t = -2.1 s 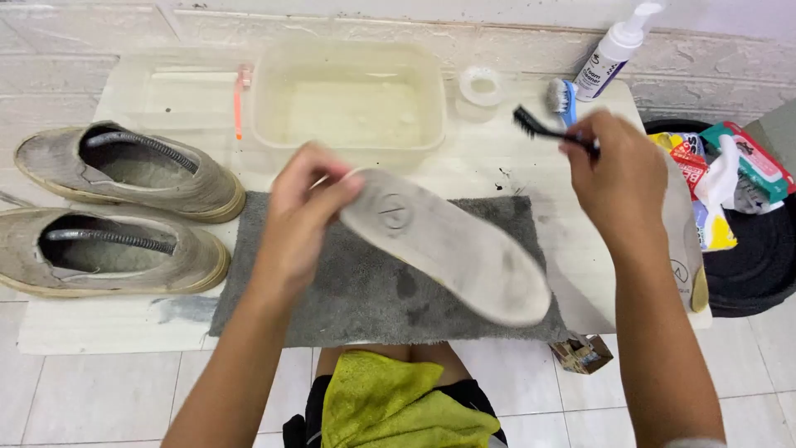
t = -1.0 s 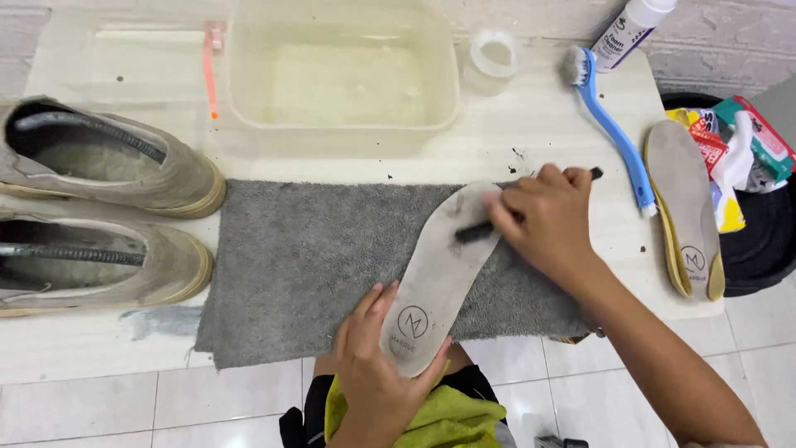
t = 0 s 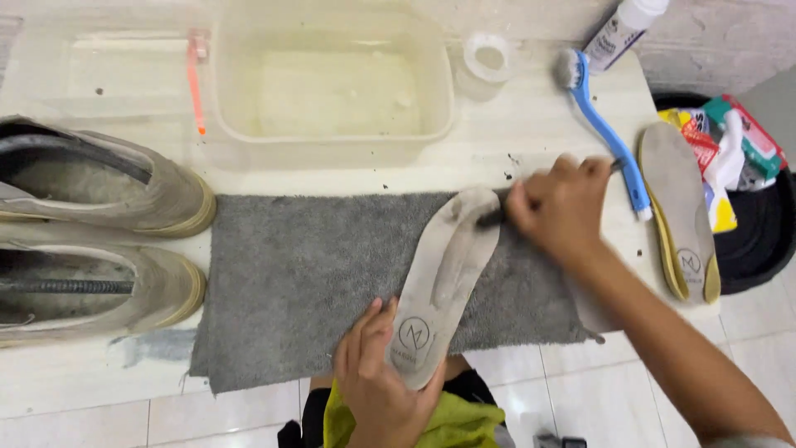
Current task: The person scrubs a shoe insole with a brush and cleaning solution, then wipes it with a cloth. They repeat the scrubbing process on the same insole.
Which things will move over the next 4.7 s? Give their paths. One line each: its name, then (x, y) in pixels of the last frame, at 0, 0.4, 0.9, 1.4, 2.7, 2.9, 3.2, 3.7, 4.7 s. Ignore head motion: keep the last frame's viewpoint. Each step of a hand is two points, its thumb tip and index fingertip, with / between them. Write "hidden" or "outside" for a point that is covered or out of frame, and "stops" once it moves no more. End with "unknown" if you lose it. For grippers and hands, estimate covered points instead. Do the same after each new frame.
small black brush: (547, 194) (615, 88) (587, 26) (554, 196) (540, 260) (541, 257) (533, 239) (549, 196) (561, 187)
left hand: (438, 343)/(395, 316) (441, 356)/(393, 306) (446, 358)/(391, 301) (444, 358)/(393, 308) (447, 350)/(403, 296) (445, 351)/(408, 298) (447, 351)/(406, 298) (447, 351)/(404, 301) (449, 345)/(411, 299)
right hand: (519, 185)/(532, 211) (569, 61)/(592, 88) (545, 21)/(546, 30) (522, 185)/(539, 211) (506, 253)/(515, 280) (508, 246)/(517, 272) (502, 244)/(512, 256) (520, 192)/(525, 212) (532, 175)/(540, 207)

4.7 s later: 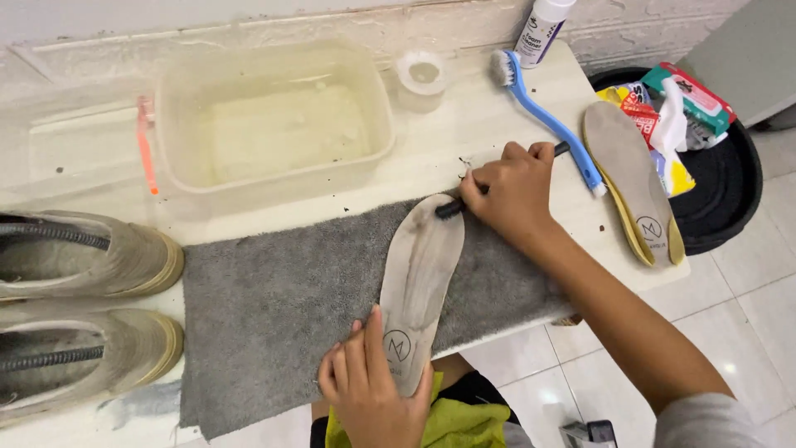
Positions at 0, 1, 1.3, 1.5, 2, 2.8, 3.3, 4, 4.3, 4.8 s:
gray shoe insole: (417, 290) (413, 293) (415, 296) (416, 293) (418, 298) (424, 296) (421, 298) (420, 300) (418, 298) (427, 306)
small black brush: (501, 179) (467, 222) (474, 206) (488, 181) (529, 31) (508, 143) (454, 231) (453, 218) (453, 210) (510, 48)
left hand: (425, 351)/(378, 314) (422, 349)/(376, 315) (424, 355)/(376, 317) (427, 358)/(376, 315) (430, 356)/(370, 310) (438, 369)/(382, 314) (434, 366)/(381, 315) (434, 364)/(381, 319) (433, 363)/(380, 316) (432, 379)/(384, 316)
right hand: (472, 173)/(487, 201) (434, 227)/(455, 245) (452, 227)/(446, 238) (455, 182)/(476, 196) (487, 21)/(503, 31) (461, 158)/(473, 160) (403, 276)/(436, 267) (412, 254)/(407, 252) (411, 247)/(408, 250) (457, 55)/(469, 61)

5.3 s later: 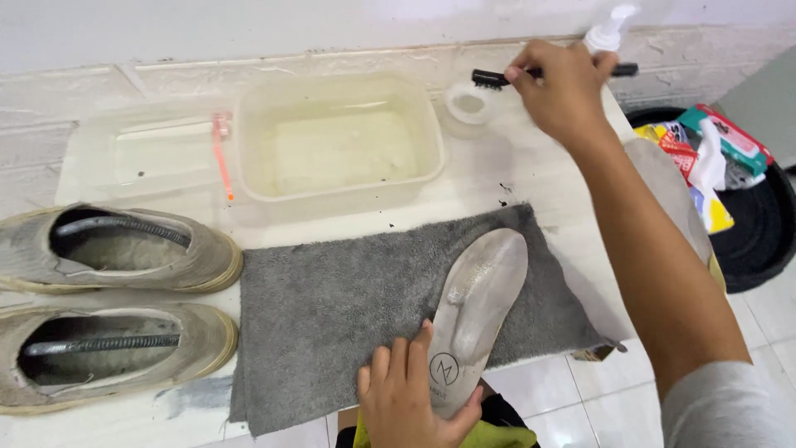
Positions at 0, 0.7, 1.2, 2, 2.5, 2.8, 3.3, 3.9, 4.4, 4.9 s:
small black brush: (555, 75) (543, 238) (548, 209) (523, 223) (503, 244) (513, 255) (512, 263) (528, 283) (556, 242) (565, 232)
right hand: (511, 70)/(511, 76) (509, 263)/(493, 270) (495, 229)/(511, 232) (475, 252)/(476, 252) (460, 273)/(457, 278) (475, 283)/(472, 291) (477, 289)/(472, 304) (477, 311)/(506, 316) (525, 267)/(509, 271) (526, 253)/(529, 264)

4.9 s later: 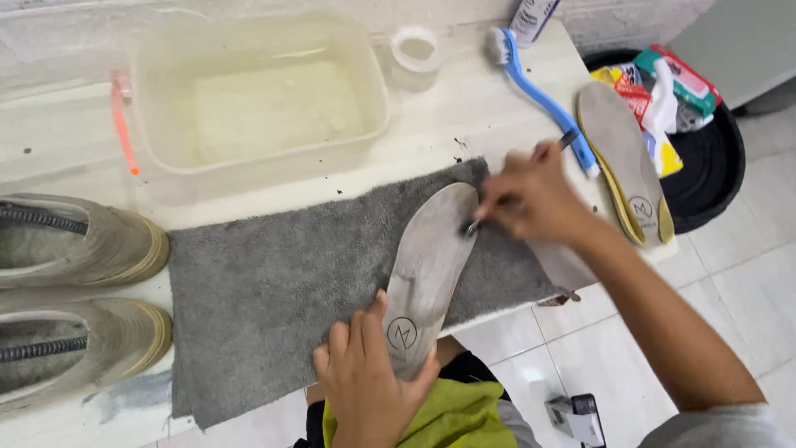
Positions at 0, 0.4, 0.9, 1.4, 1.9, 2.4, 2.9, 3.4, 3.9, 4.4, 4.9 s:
small black brush: (519, 184) (496, 209) (521, 169) (489, 186) (477, 188) (494, 165) (448, 217) (485, 190) (502, 158) (503, 170) (494, 198)
right hand: (480, 210)/(483, 221) (461, 247)/(462, 271) (492, 194)/(477, 206) (470, 225)/(443, 230) (449, 231)/(425, 235) (455, 193)/(453, 200) (408, 243)/(414, 259) (435, 233)/(422, 228) (451, 177)/(475, 182) (474, 200)/(459, 209) (467, 234)/(459, 247)

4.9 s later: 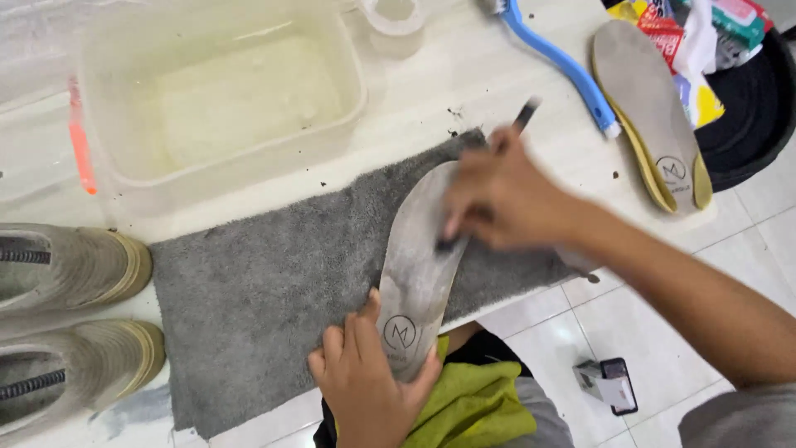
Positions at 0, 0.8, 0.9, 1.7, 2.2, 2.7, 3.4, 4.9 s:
gray shoe insole: (420, 268) (419, 272) (416, 271) (418, 287) (421, 265) (413, 264) (417, 270) (420, 265)
small black brush: (488, 177) (470, 191) (456, 192) (427, 226) outside outside (450, 172) (553, 214)
yellow-green cloth: (460, 403) (460, 403) (460, 403) (460, 403) (460, 403) (460, 403) (460, 403) outside
left hand: (434, 345)/(377, 304) (434, 345)/(377, 301) (432, 345)/(377, 305) (435, 345)/(378, 307) (427, 334)/(365, 288) (423, 350)/(359, 315) (420, 353)/(364, 332) (389, 415)/(343, 380)
right hand: (461, 220)/(451, 236) (456, 254)/(417, 261) (434, 242)/(432, 256) (394, 260)/(417, 260) outside outside (392, 247)/(408, 248) (498, 209)/(510, 216)

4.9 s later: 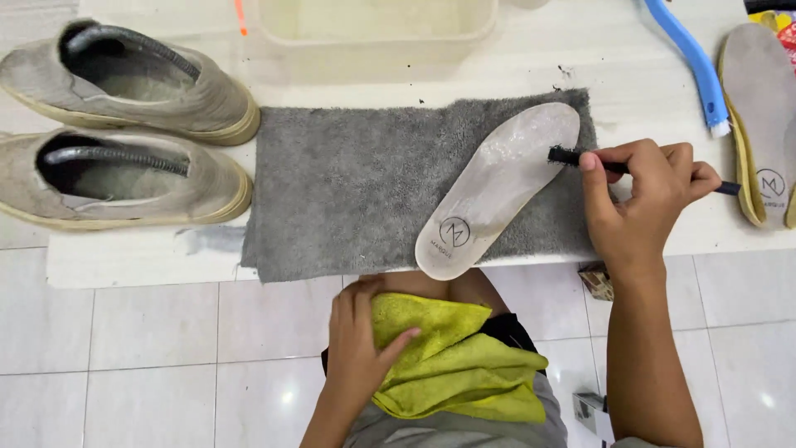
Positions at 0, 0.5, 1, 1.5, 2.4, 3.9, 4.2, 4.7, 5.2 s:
small black brush: (643, 172) (643, 171) (643, 174) (638, 175) outside (576, 165) (573, 170) (607, 163) (566, 177)
yellow-green cloth: (444, 358) (400, 359) (426, 365) (416, 340) (446, 326) stops
left hand: (416, 327)/(381, 286) (310, 335)/(313, 324) (437, 349)/(429, 317) (459, 321)/(453, 294) (482, 329)/(461, 282) (470, 273)/(403, 200) (470, 276)/(407, 208) (468, 276)/(415, 217) (469, 277)/(418, 202)
right hand: (589, 154)/(595, 169) (582, 155)/(592, 164) (583, 159)/(591, 165) (588, 166)/(591, 177) outside (519, 181)/(513, 191) (519, 187)/(511, 195) (562, 156)/(573, 187) (527, 186)/(521, 200)

